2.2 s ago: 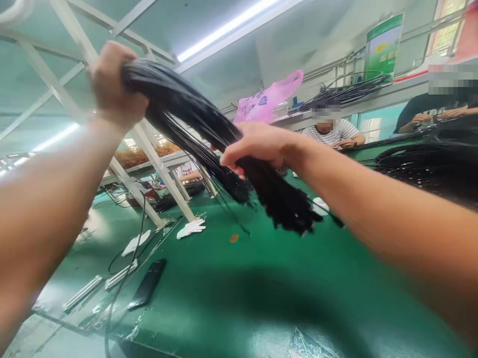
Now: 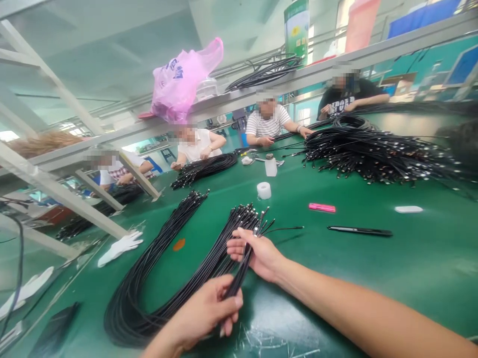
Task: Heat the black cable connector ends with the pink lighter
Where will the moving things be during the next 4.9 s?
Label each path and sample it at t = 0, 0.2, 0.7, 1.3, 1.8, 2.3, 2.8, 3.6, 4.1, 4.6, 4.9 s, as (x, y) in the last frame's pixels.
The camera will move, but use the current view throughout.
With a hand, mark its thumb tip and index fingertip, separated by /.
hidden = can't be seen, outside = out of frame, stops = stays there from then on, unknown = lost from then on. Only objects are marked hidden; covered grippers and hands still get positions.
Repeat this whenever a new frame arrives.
small bunch of black cables: (236, 282) (245, 283) (251, 269) (245, 265) (248, 266) (245, 263) (254, 274) (253, 270) (224, 272) (250, 281) (248, 275)
left hand: (247, 302)/(242, 303) (267, 298)/(262, 296) (263, 269)/(264, 270) (255, 264)/(256, 259) (259, 267)/(259, 261) (255, 266)/(257, 260) (264, 280)/(264, 278) (266, 280)/(260, 270) (230, 241)/(229, 248) (255, 256)/(261, 263) (259, 267)/(259, 273)
right hand: (236, 234)/(231, 240) (232, 256)/(227, 261) (266, 220)/(257, 226) (265, 224)/(265, 229) (264, 228)/(263, 223) (250, 258)/(255, 254) (263, 232)/(260, 226) (258, 242)/(261, 232) (262, 245)/(265, 236) (250, 270)/(250, 257) (250, 274)/(241, 246)

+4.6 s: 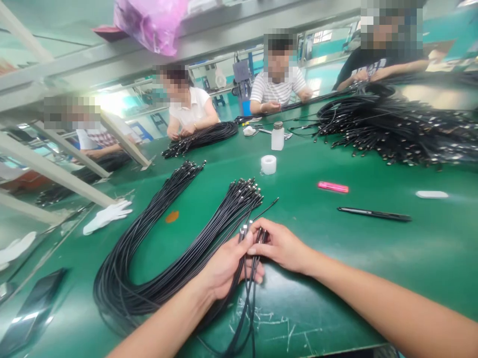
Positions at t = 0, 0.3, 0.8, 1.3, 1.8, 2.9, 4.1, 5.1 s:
pink lighter: (333, 187) (333, 187) (327, 187) (272, 212) (265, 237) (273, 226) (267, 229) (272, 231)
left hand: (257, 235)/(262, 242) (261, 247)/(259, 252) (258, 255)/(258, 245) (256, 252)/(250, 245) (263, 257)/(257, 249) (257, 248)/(249, 244) (260, 252)/(252, 244) (262, 256)/(254, 247)
right hand: (249, 250)/(250, 235) (250, 254)/(241, 224) (320, 186)/(321, 182) (266, 208)/(267, 213) (251, 250)/(256, 242) (260, 229)/(265, 233) (257, 235)/(259, 239) (257, 241)/(264, 246)

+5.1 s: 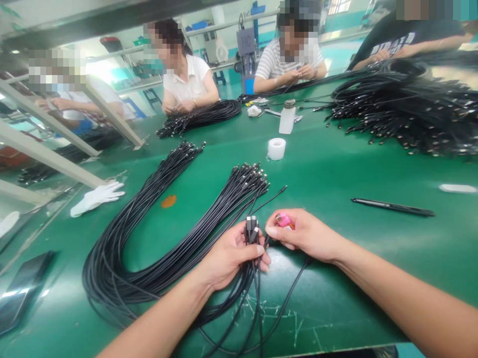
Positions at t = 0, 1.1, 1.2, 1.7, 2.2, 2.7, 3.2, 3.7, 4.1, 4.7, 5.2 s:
pink lighter: (284, 222) (287, 227) (288, 230) (284, 219) (282, 218) (287, 212) (286, 214) (289, 213) (289, 214) (298, 210) (288, 219)
left hand: (271, 249)/(261, 238) (264, 236)/(251, 230) (266, 238)/(253, 231) (263, 236)/(260, 229) (270, 248)/(261, 235) (266, 239)/(264, 234) (271, 247)/(273, 241) (275, 255)/(266, 241) (275, 254)/(267, 241) (264, 236)/(268, 233) (268, 246)/(269, 240)
right hand: (266, 232)/(272, 237) (275, 203)/(267, 220) (273, 207)/(266, 222) (267, 219)/(274, 233) (268, 221)/(271, 231) (273, 213)/(268, 218) (272, 216)/(263, 214) (272, 220)/(269, 217) (270, 222)/(269, 220) (276, 213)/(276, 217) (267, 228)/(269, 226)

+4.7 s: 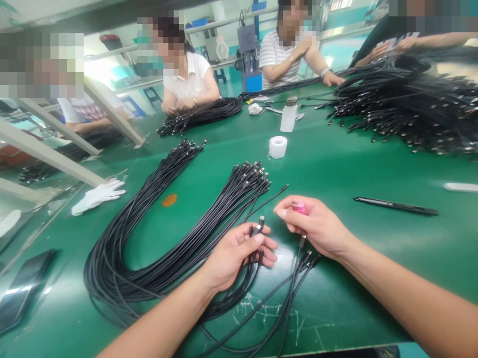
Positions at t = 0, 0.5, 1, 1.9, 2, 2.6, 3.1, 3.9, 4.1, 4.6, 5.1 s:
small bunch of black cables: (255, 249) (257, 248) (252, 245) (247, 245) (245, 243) (248, 244) (249, 241) (251, 247) stops
pink lighter: (300, 209) (290, 218) (281, 238) (292, 218) (290, 220) (290, 222) (292, 221) (290, 222) (290, 223) (289, 227) (287, 226)
left hand: (266, 235)/(269, 232) (270, 245)/(270, 239) (265, 237)/(263, 231) (263, 244)/(255, 235) (262, 243)/(254, 234) (264, 243)/(259, 233) (262, 239)/(260, 233) (266, 247)/(259, 245) (266, 247)/(260, 240) stops
right hand: (278, 211)/(278, 216) (269, 227)/(271, 225) (258, 259)/(264, 251) (268, 221)/(265, 229) (266, 226)/(264, 232) (267, 226)/(266, 233) (267, 225)/(266, 232) (268, 227)/(261, 228) (267, 230)/(270, 236) (265, 237)/(261, 234) (264, 236)/(269, 240)

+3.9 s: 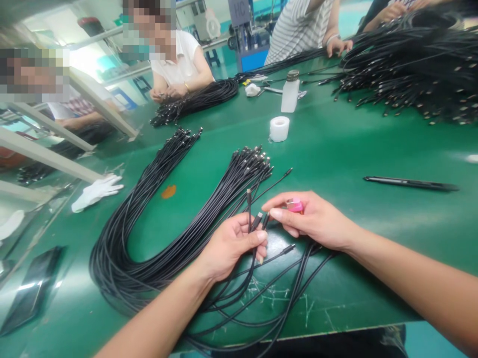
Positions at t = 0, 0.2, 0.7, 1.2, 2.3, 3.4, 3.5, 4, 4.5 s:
small bunch of black cables: (254, 235) (255, 234) (254, 235) (254, 235) (252, 234) (237, 221) stops
pink lighter: (295, 206) (295, 207) (294, 212) (292, 210) (296, 210) (283, 193) (280, 198) (263, 204) (265, 202)
left hand: (271, 234)/(263, 232) (270, 234)/(263, 227) (269, 238)/(259, 229) (268, 234)/(263, 228) (264, 237)/(260, 213) (257, 220)/(242, 221) (253, 219)/(239, 221) (251, 219)/(237, 223) (252, 221)/(238, 225)
right hand: (272, 213)/(264, 215) (270, 216)/(274, 222) (269, 223)/(264, 221) (268, 222)/(273, 226) (271, 222)/(279, 225) (272, 196)/(274, 199) (271, 194)/(269, 201) (257, 192)/(263, 212) (265, 193)/(258, 203)

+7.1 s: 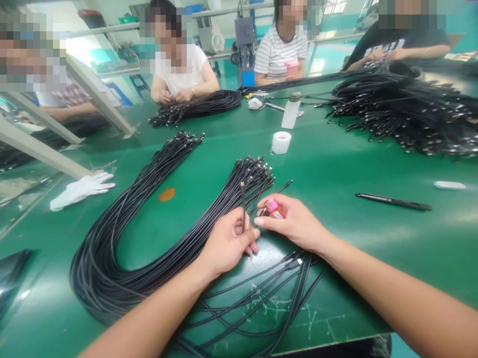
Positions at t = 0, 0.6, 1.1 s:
pink lighter: (274, 210) (282, 196) (275, 213)
right hand: (257, 218)/(261, 210) (271, 194)/(270, 203) (273, 203)/(263, 209)

